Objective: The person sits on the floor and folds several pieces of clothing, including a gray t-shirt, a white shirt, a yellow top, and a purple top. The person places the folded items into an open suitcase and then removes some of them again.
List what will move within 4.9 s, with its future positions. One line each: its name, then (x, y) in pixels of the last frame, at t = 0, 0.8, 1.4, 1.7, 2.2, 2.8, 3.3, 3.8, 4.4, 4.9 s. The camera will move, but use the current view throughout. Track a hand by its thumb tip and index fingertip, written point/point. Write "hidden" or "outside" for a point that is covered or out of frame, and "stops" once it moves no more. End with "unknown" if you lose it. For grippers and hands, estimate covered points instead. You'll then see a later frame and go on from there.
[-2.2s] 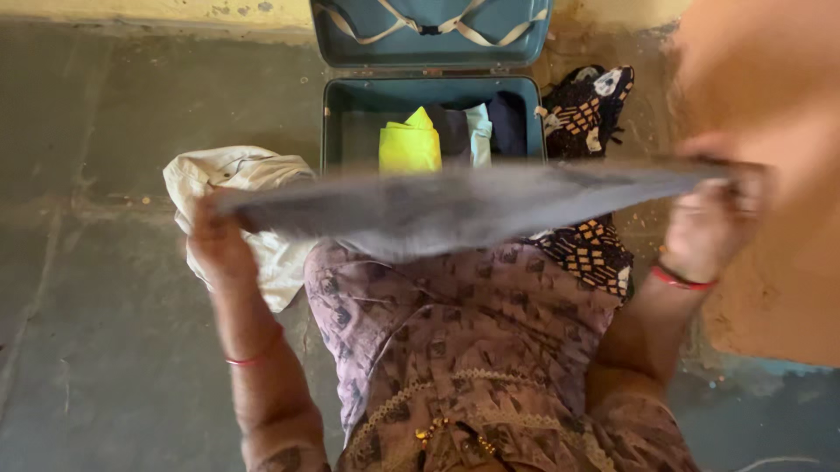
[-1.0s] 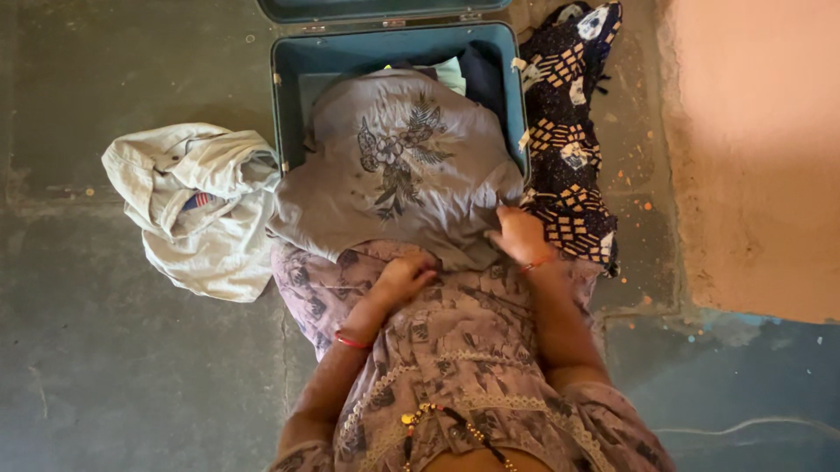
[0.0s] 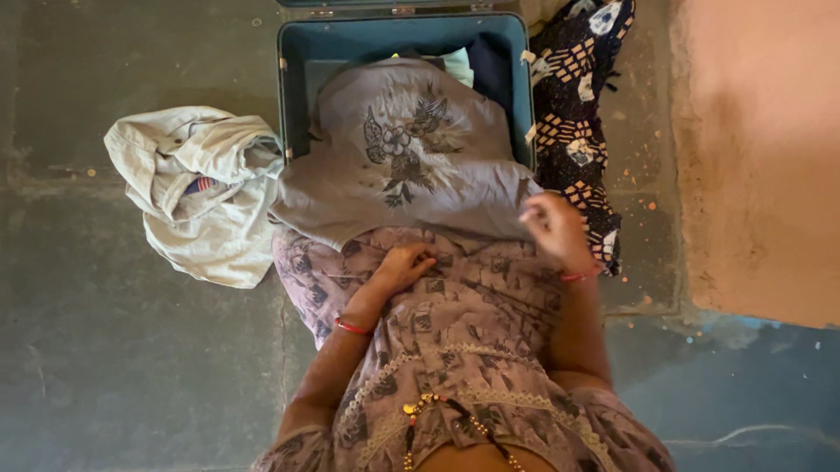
gray printed t-shirt: (408, 155) (408, 157) (404, 158) (405, 159) (401, 160) (404, 159) (395, 154) (404, 164) (406, 175) (411, 164)
left hand: (433, 263)/(430, 254) (440, 282)/(437, 261) (437, 271)/(433, 248) (432, 261)/(426, 232) (433, 272)/(430, 259) (431, 272)/(431, 257) (338, 239)/(329, 220) (388, 254)/(384, 247) (420, 288)/(419, 276) (389, 236)/(389, 230)
right hand: (520, 221)/(525, 209) (451, 256)/(444, 249) (480, 246)/(478, 232) (505, 247)/(505, 233) (533, 234)/(537, 219) (444, 261)/(438, 245) (481, 236)/(477, 224) (504, 239)/(501, 230) (469, 281)/(467, 277) (480, 228)/(469, 221)

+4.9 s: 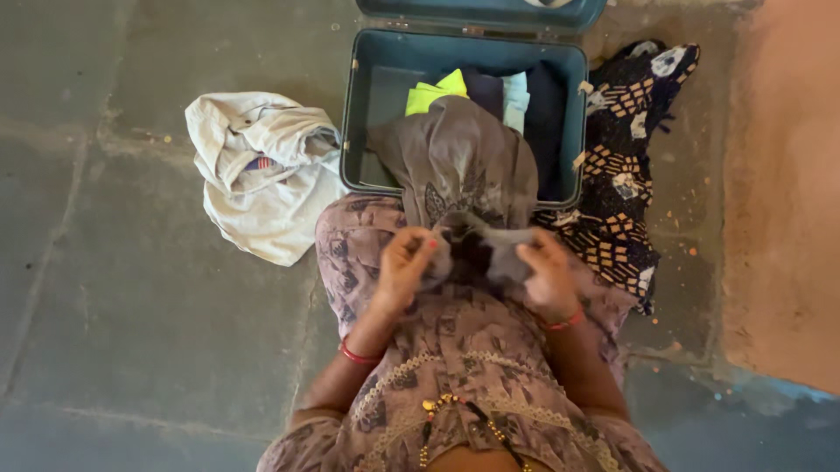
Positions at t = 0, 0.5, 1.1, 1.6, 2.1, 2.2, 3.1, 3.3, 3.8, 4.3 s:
gray printed t-shirt: (462, 181) (457, 187) (468, 170) (465, 170) (552, 182) (586, 239) outside (575, 145) (475, 284) (480, 250)
left hand: (431, 246)/(432, 241) (467, 283)/(468, 253) (488, 235)/(489, 206) (509, 209)/(508, 183) (437, 219)/(446, 195) (425, 279)/(444, 262) outside (484, 221)/(486, 206) (444, 339)/(473, 338) (465, 322)/(484, 312)
right hand: (521, 251)/(511, 243) (482, 274)/(479, 262) (522, 261)/(523, 239) (491, 262)/(513, 247) (721, 157)/(727, 131) (794, 163)/(827, 163) outside outside/(798, 109) (598, 378)/(575, 382) (556, 233)/(549, 217)

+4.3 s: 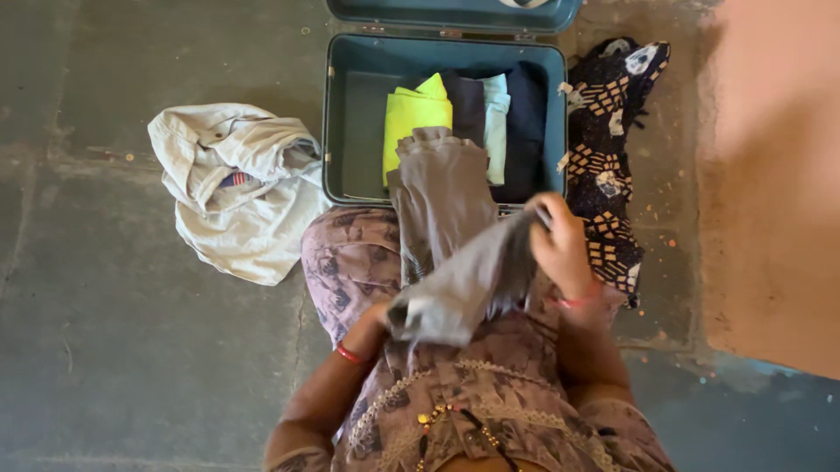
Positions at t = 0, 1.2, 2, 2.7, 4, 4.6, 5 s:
gray printed t-shirt: (457, 249) (443, 256) (435, 221) (436, 237) (408, 122) (381, 135) (382, 142)
left hand: (443, 323)/(462, 311) (354, 309)/(368, 317) (433, 274)/(417, 264) (410, 253)/(427, 254) (447, 243)/(456, 238) stops
right hand: (533, 231)/(525, 215) (473, 343)/(463, 330) (464, 262)/(466, 235) (466, 281)/(452, 254) (438, 94)/(433, 89) (401, 121)/(411, 93) (381, 160)/(385, 127)

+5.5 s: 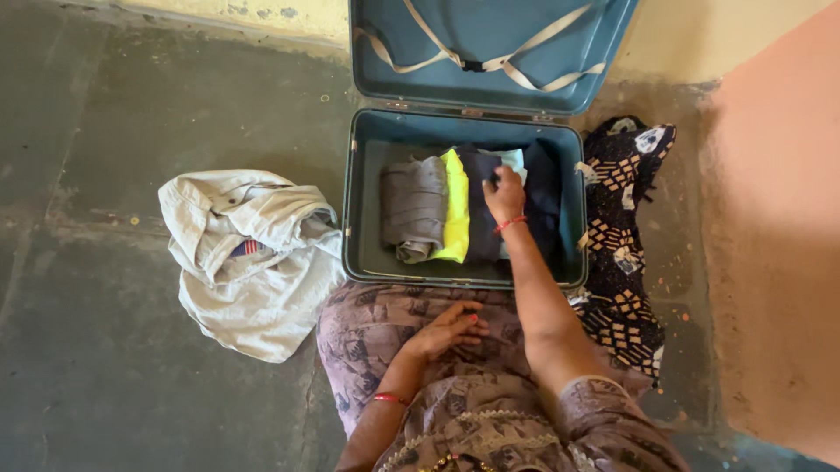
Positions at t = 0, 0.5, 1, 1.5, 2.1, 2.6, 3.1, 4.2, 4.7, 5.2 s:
white button-up shirt: (251, 257) (251, 257) (251, 257) (251, 257) (251, 257) (251, 257) (251, 257) (256, 296) (257, 296) (276, 333)
neon yellow top: (455, 207) (455, 207) (453, 207) (464, 205) (466, 196) (479, 199) stops
dark purple top: (483, 203) (486, 203) (498, 195) stops
left hand: (472, 318)/(479, 309) (471, 317)/(479, 308) (471, 317)/(479, 308) (472, 318)/(480, 308) (476, 315)/(483, 305) (481, 315)/(486, 305) (338, 245)/(344, 240) (314, 321)/(301, 324) (296, 303)/(287, 290) (284, 352)/(275, 346)
right hand: (476, 178)/(493, 166) (478, 194)/(508, 165) (451, 203)/(470, 181) (464, 196)/(476, 169) (417, 225)/(423, 189) (447, 271)/(455, 253) (453, 267)/(460, 263) (447, 267)/(456, 265) (442, 264)/(453, 264) (471, 278)/(478, 270)

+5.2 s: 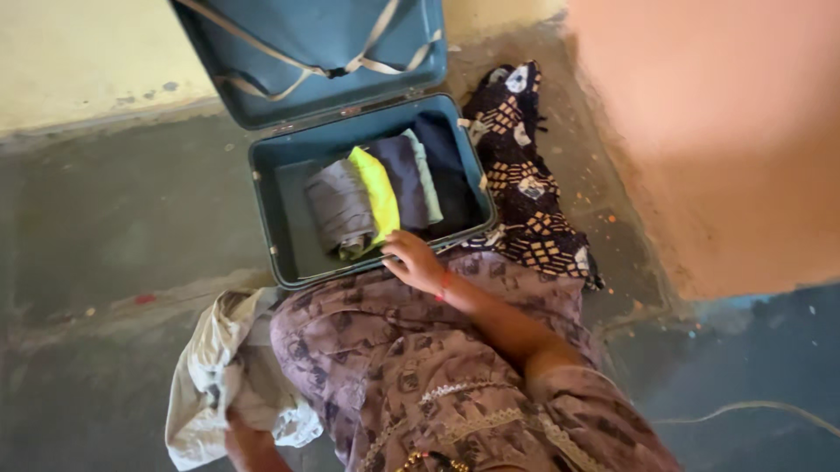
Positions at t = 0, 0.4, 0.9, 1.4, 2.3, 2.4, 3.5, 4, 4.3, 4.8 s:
white button-up shirt: (230, 374) (156, 324) (255, 215) (325, 233) (335, 265) (297, 282) (307, 310) stops
left hand: (244, 389)/(236, 386) (160, 289)/(145, 274) (425, 311)/(423, 307) (398, 288)/(384, 270) (250, 312)/(237, 300) (213, 384)/(198, 367) (370, 375)/(343, 343) (410, 367)/(406, 345) (408, 370)/(403, 351) (393, 370)/(393, 356)
right hand: (384, 260)/(386, 251) (411, 291)/(407, 279) (447, 266)/(446, 252) (424, 288)/(424, 257) (438, 287)/(429, 258) (445, 300)/(429, 279) (404, 243)/(407, 238) (440, 265)/(440, 258) (443, 294)/(450, 293) (429, 309)/(423, 296)

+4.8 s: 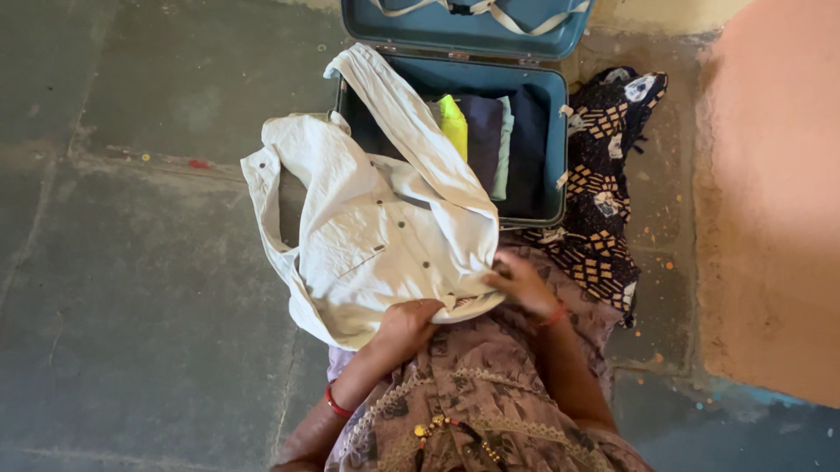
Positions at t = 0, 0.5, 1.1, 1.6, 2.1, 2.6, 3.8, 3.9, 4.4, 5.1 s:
white button-up shirt: (377, 232) (377, 231) (376, 234) (365, 233) (424, 250) (434, 269) (417, 253) (409, 255) (409, 252) (437, 255)
left hand: (433, 322)/(437, 310) (447, 331)/(439, 321) (435, 317)/(435, 304) (442, 316)/(439, 298) (372, 319)/(374, 309) (282, 319)/(280, 311) (403, 118)/(400, 108) (435, 105)/(434, 87) (347, 209)/(337, 195) (349, 211)/(334, 209)
right hand: (484, 280)/(480, 265) (471, 290)/(470, 281) (460, 292)/(457, 275) (436, 315)/(429, 283) (612, 329)/(592, 321) (633, 363)/(606, 343) (498, 291)/(489, 283) (497, 289)/(489, 282) (501, 287)/(494, 279) (616, 311)/(595, 307)

